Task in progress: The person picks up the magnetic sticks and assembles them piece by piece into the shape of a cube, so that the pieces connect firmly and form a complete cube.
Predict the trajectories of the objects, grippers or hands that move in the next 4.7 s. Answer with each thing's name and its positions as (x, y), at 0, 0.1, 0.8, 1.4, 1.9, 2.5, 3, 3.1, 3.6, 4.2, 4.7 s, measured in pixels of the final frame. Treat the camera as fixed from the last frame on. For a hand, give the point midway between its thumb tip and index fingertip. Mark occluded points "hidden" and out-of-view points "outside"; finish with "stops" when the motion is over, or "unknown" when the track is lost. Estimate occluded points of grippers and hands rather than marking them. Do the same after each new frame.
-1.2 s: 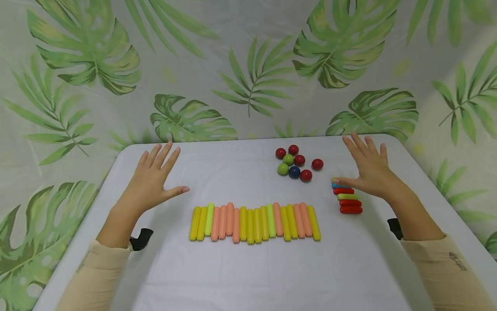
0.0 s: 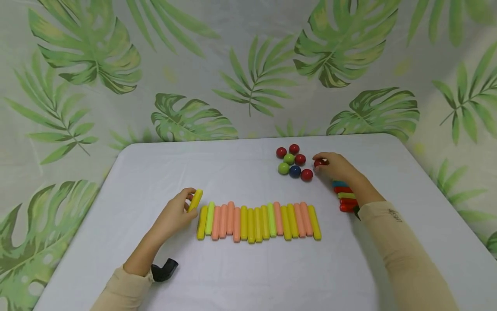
long yellow magnetic stick: (195, 202) (198, 198) (230, 185) (236, 189) (237, 196) (223, 189) (219, 193) (220, 196) (231, 207) (232, 217) (227, 208)
red magnetic ball: (318, 163) (316, 160) (268, 164) (248, 174) (248, 175) (225, 163) (223, 168) (224, 169) (232, 181) (233, 189) (222, 181)
long yellow magnetic stick: (315, 222) (315, 222) (315, 222) (315, 222) (315, 222) (315, 222) (311, 207) (308, 197) (269, 180) (258, 189) (247, 176)
left hand: (202, 199) (205, 195) (237, 184) (242, 186) (249, 178) (229, 166) (228, 166) (230, 167) (242, 175) (250, 187) (239, 178)
right hand: (316, 163) (314, 158) (271, 164) (254, 173) (258, 172) (307, 206) (310, 205) (306, 195) (277, 182) (269, 187) (302, 169)

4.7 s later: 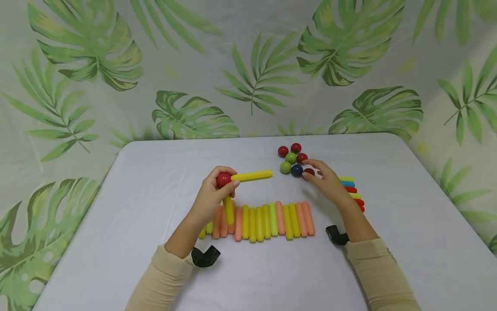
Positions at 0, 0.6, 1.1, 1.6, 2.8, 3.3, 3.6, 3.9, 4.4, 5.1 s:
long yellow magnetic stick: (229, 207) (229, 209) (234, 209) (256, 216) (255, 205) (255, 207) (256, 207) (259, 203) (255, 190) (256, 189)
red magnetic ball: (224, 180) (225, 181) (230, 184) (234, 199) (229, 193) (230, 194) (232, 196) (237, 199) (235, 192) (235, 192)
long yellow magnetic stick: (252, 176) (253, 177) (257, 179) (257, 187) (244, 170) (244, 172) (246, 173) (244, 172) (239, 170) (238, 173)
red magnetic ball: (308, 174) (299, 171) (285, 175) (282, 174) (259, 148) (261, 150) (261, 151) (252, 149) (244, 150) (241, 152)
long pink magnetic stick: (308, 219) (308, 219) (308, 219) (308, 219) (312, 216) (298, 178) (286, 163) (279, 157) (267, 153) (264, 153)
left hand: (241, 177) (242, 178) (246, 181) (256, 194) (247, 181) (247, 182) (248, 183) (247, 179) (245, 176) (256, 152)
right hand: (304, 169) (301, 169) (289, 174) (288, 173) (308, 213) (300, 179) (289, 165) (283, 156) (272, 152) (270, 151)

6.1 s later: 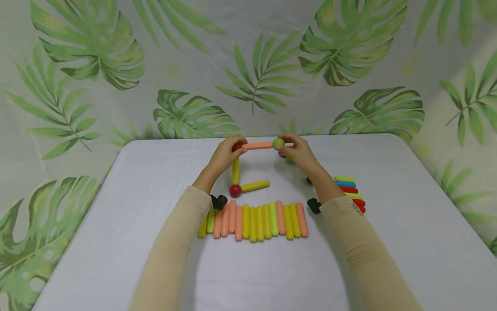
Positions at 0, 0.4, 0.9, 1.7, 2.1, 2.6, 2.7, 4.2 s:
red magnetic ball: (237, 147) (237, 150) (238, 156) stops
long pink magnetic stick: (258, 146) (255, 151) (254, 158) stops
green magnetic ball: (278, 143) (274, 151) stops
dark blue magnetic ball: (309, 181) (309, 181) (320, 183) (293, 176) (279, 179) (277, 185) stops
long pink magnetic stick: (302, 219) (302, 219) (302, 219) (302, 219) (302, 219) (302, 219) (302, 219) (279, 166)
left hand: (251, 147) (249, 151) (249, 157) (250, 193) (252, 188) (252, 188) (252, 189) (242, 186)
right hand: (280, 142) (298, 160) (317, 185) (291, 174) (280, 177) (279, 183) (280, 183) (281, 157)

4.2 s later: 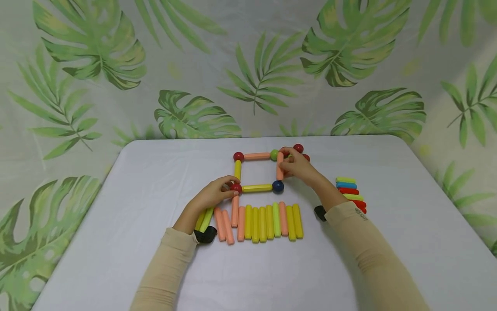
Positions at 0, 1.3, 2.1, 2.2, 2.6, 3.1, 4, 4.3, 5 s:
long pink magnetic stick: (235, 211) (225, 210) (225, 183) (225, 178) (222, 170) (221, 167) (234, 163) (249, 159) (255, 162)
short red magnetic stick: hidden (354, 211) (354, 211) (354, 211) (352, 209) (317, 182) (273, 173) (269, 174) (271, 179)
left hand: (243, 187) (238, 193) (229, 170) (226, 165) (221, 160) (219, 160) (230, 158) (244, 153) (251, 152)
right hand: (282, 157) (280, 158) (332, 188) (343, 200) (351, 213) (316, 186) (273, 174) (271, 176) (266, 171)

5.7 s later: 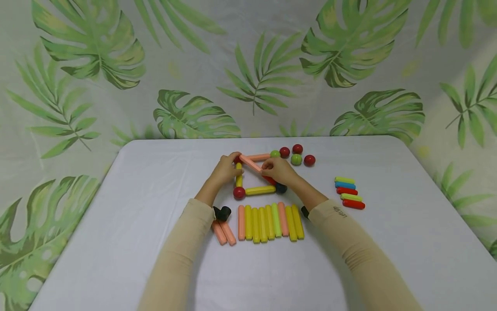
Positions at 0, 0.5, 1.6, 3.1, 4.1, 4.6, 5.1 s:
long yellow magnetic stick: hidden hidden hidden (194, 221) (235, 174) (239, 175) (241, 176)
red magnetic ball: (309, 160) (309, 160) (309, 160) (310, 162) (307, 154) (274, 151) (241, 161)
left hand: (246, 162) (246, 161) (246, 172) (205, 207) (239, 169) (243, 170) (245, 170)
right hand: (264, 171) (265, 175) (283, 165) (309, 162) (306, 152) (277, 149) (246, 159)

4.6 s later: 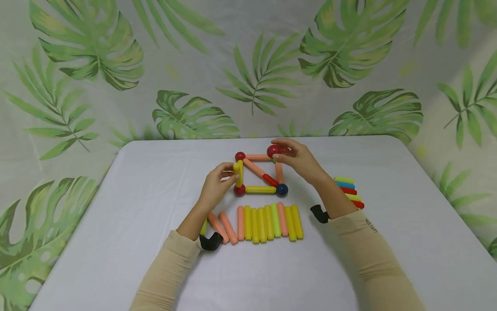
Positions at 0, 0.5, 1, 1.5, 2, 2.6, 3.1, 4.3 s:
red magnetic ball: (273, 151) (240, 161) (239, 160) (237, 159) (236, 158) (238, 160) stops
long yellow magnetic stick: (297, 221) (297, 221) (297, 221) (297, 221) (302, 222) (277, 173) (262, 162) (260, 162)
left hand: (242, 171) (244, 170) (242, 160) (241, 161) (241, 159) (244, 161) (243, 160) (252, 163)
right hand: (276, 150) (245, 160) (259, 162) (292, 204) (296, 213) (274, 171) (265, 162) (294, 160)

